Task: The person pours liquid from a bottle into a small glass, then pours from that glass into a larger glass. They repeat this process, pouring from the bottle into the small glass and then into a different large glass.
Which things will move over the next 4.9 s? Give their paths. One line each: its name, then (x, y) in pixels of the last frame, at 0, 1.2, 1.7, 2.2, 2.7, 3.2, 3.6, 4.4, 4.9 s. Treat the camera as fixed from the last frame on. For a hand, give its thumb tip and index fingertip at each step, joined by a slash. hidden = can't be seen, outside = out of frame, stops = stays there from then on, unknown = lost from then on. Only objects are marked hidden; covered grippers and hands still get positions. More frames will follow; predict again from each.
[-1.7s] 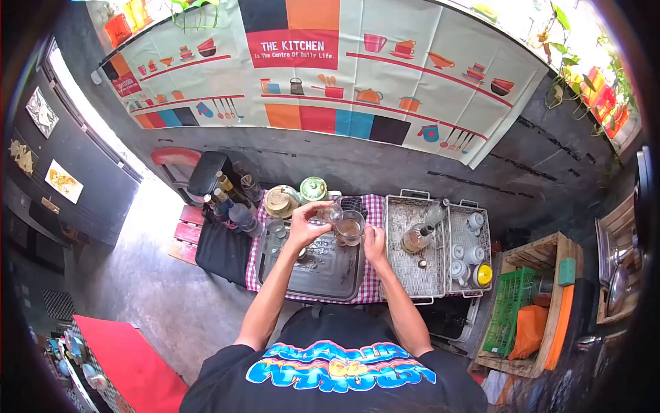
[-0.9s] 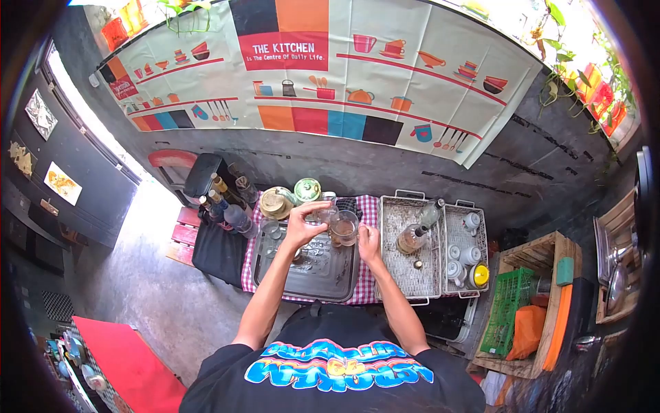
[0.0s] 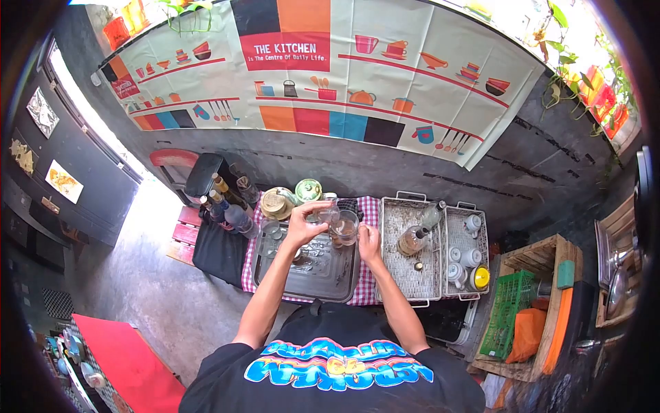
small clear shot glass: (326, 215) (325, 214) (326, 216) (325, 217) (324, 220) (316, 223) (293, 225) (272, 239) (271, 242)
glass mug of brown drink: (344, 227) (345, 226) (345, 227) (345, 228) (343, 228) (336, 230) (323, 230) (304, 235) (304, 233)
left hand: (326, 224)/(331, 205) (326, 224)/(331, 205) (328, 225)/(336, 208) (328, 226)/(333, 209) (325, 229)/(335, 213) (316, 231)/(323, 216) (299, 232)/(293, 218) (278, 245)/(270, 233) (276, 249)/(268, 238)
right hand: (362, 224)/(360, 237) (360, 223)/(359, 236) (362, 224)/(360, 237) (362, 224)/(359, 237) (359, 224)/(358, 238) (351, 226)/(350, 240) (339, 229)/(335, 242) (314, 235)/(313, 244) (315, 229)/(314, 235)

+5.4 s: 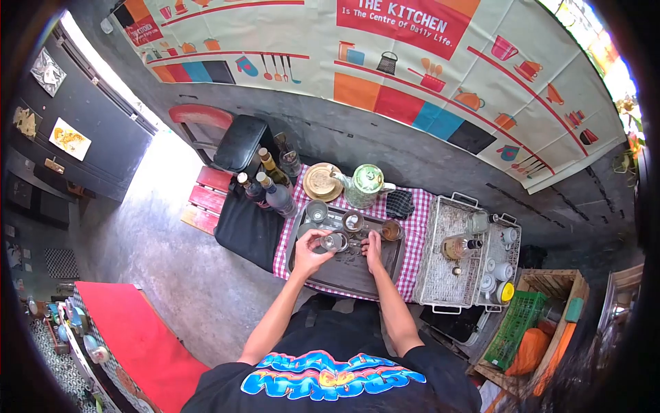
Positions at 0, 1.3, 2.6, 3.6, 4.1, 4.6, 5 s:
small clear shot glass: (330, 243) (433, 254) (448, 254) (453, 252) stops
clear glass bottle with black neck: (457, 248) (457, 248) (464, 247) (490, 251) (497, 245) stops
left hand: (334, 252)/(326, 235) (436, 262)/(432, 245) (454, 262)/(447, 246) (457, 264)/(453, 244) stops
right hand: (371, 231)/(368, 230) (462, 260)/(473, 253) (456, 256)/(478, 240) (487, 258)/(492, 239) (495, 254)/(496, 235) stops

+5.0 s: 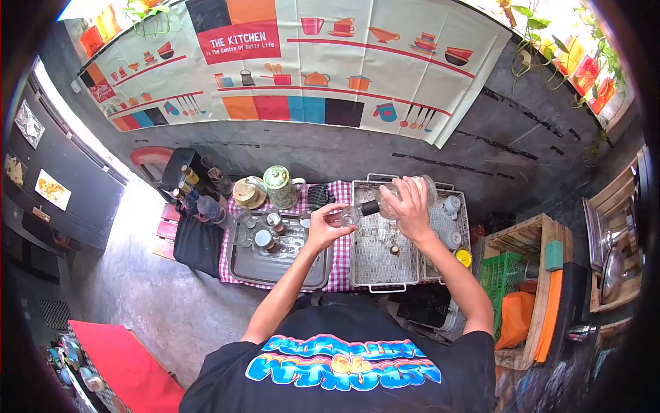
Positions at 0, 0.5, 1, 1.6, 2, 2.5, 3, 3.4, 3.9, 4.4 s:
clear glass bottle with black neck: (401, 199) (403, 196) (403, 194) (405, 193) (407, 194) (408, 195) (405, 205) (395, 217) (386, 222) (388, 223)

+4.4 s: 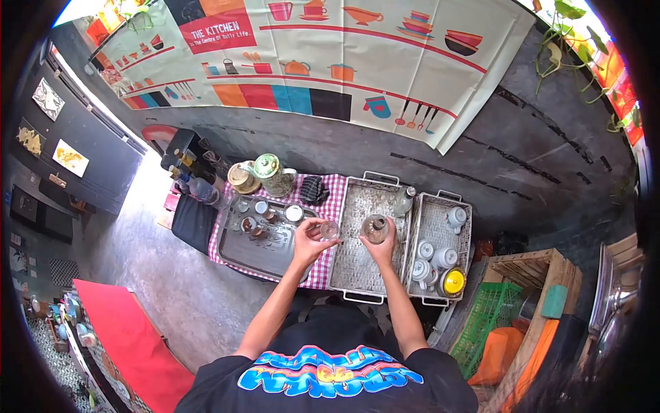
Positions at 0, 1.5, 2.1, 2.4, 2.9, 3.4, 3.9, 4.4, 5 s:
small clear shot glass: (327, 231) (224, 222) (218, 220) (217, 219) (218, 216) (224, 204) (238, 201) stops
left hand: (337, 241)/(326, 222) (230, 227)/(221, 213) (222, 227)/(217, 212) (223, 226)/(218, 212) (223, 223)/(219, 208) (228, 212)/(224, 195) (243, 211)/(238, 191) (248, 214)/(244, 194) (242, 211)/(242, 192)
right hand: (362, 237)/(387, 217) (265, 221)/(272, 209) (278, 212)/(281, 212) (273, 211)/(270, 217) (274, 211)/(270, 215) (279, 207)/(274, 215) (283, 214)/(280, 225) (288, 213)/(287, 222) (285, 210)/(284, 220)

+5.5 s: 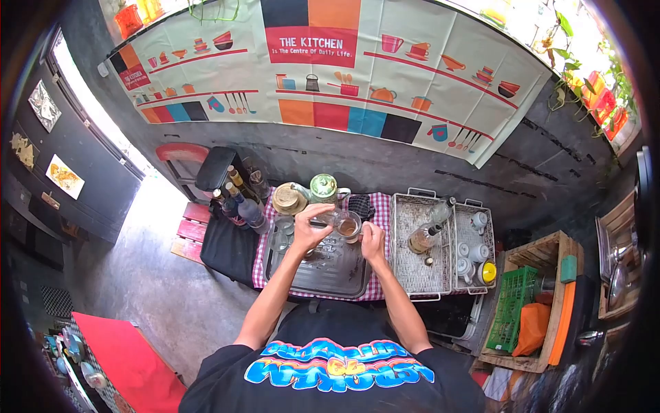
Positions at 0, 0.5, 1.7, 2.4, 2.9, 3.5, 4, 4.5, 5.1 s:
small clear shot glass: (327, 217) (328, 217) (328, 219) (328, 220) (299, 224) (289, 236) (285, 242) (284, 241) (300, 239)
glass mug of brown drink: (349, 226) (349, 226) (349, 226) (345, 227) (333, 227) (317, 230) stops
left hand: (331, 226)/(333, 208) (330, 226)/(334, 208) (330, 227)/(338, 209) (327, 227)/(339, 212) (310, 229)/(305, 212) (294, 243)/(286, 228) (290, 249)/(283, 234) (287, 248)/(281, 234) (306, 246)/(299, 229)
right hand: (366, 224)/(363, 234) (366, 224)/(363, 234) (365, 223)/(363, 234) (360, 224)/(358, 233) (350, 225)/(345, 236) (329, 227)/(326, 232) (329, 228)/(326, 235) (330, 227)/(327, 227) (345, 255)/(347, 253)

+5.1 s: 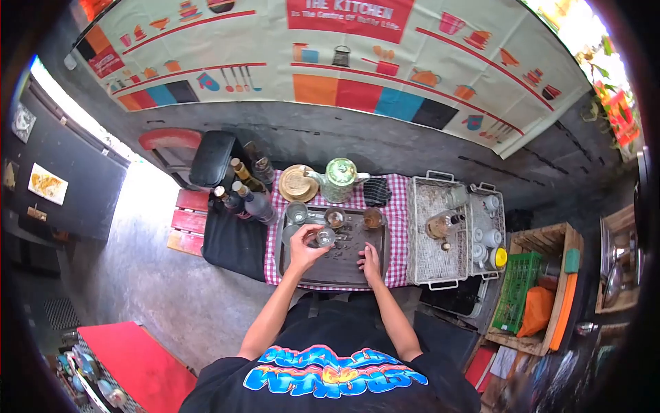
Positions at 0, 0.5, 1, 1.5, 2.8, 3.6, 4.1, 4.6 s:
small clear shot glass: (324, 239) (385, 233) (428, 230) (431, 236) (433, 230) stops
clear glass bottle with black neck: (441, 225) (441, 225) (443, 223) (436, 221) (445, 218) (456, 213) (462, 209) (464, 207)
left hand: (332, 247)/(322, 228) (393, 244)/(385, 224) (436, 238)/(428, 221) (439, 241)/(428, 227) (441, 238)/(433, 221) (445, 237)/(439, 218) stops
right hand: (366, 246)/(365, 242) (425, 240)/(424, 235) (447, 235)/(465, 222) (434, 232)/(454, 212) (449, 230)/(467, 209) (467, 224)/(476, 202) (477, 220)/(477, 200) (478, 216)/(477, 199)

